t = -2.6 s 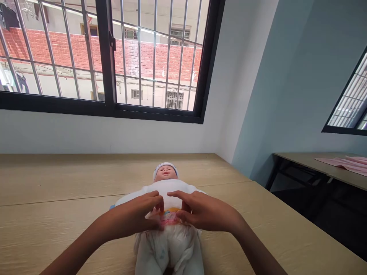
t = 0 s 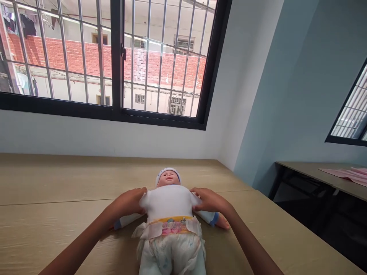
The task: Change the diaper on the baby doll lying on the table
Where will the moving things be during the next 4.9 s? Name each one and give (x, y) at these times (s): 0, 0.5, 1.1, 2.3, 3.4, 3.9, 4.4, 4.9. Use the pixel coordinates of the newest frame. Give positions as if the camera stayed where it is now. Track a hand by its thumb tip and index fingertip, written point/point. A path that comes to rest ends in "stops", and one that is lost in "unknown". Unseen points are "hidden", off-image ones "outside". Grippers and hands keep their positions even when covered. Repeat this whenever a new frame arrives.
baby doll in white outfit: (170, 212) (159, 219) stops
white doll cap: (169, 170) (169, 170) (161, 173) stops
right hand: (195, 212)/(189, 195) (183, 216)/(180, 200) (170, 177)/(168, 176) (172, 179)/(171, 175) (173, 179)/(171, 176) (174, 178)/(172, 177) stops

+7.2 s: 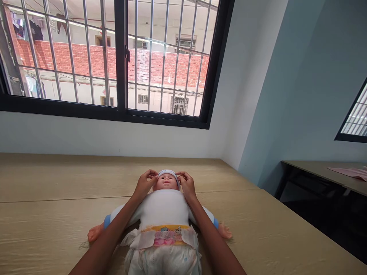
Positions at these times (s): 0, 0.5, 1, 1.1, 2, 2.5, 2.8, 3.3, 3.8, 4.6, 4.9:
left hand: (158, 178)/(158, 177) (156, 178)/(158, 178) (155, 178)/(156, 180) (155, 179)/(155, 181) (156, 184)/(154, 185) stops

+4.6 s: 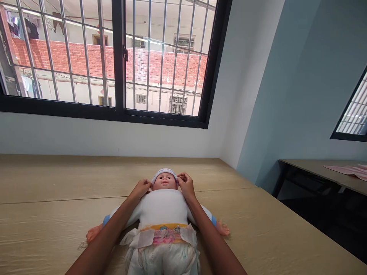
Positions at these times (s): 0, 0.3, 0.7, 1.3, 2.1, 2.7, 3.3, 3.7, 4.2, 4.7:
left hand: (152, 187)/(151, 187) (153, 185)/(152, 185) (157, 179)/(159, 176) (158, 177)/(161, 173) unknown
right hand: (178, 179)/(178, 178) (179, 180)/(179, 180) (178, 177)/(176, 176) (179, 176)/(176, 176) (175, 174)/(174, 176) (171, 172)/(170, 174) (173, 170)/(174, 171) (172, 171)/(173, 173) (183, 191)/(185, 190) (180, 237)/(179, 228)

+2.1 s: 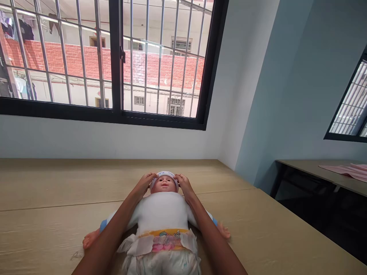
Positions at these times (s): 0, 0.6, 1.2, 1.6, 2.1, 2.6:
right hand: (174, 177)/(173, 179) (170, 175)/(168, 177) (172, 172)/(172, 173) (171, 174)/(172, 176) (182, 194)/(184, 192) (180, 243)/(179, 232)

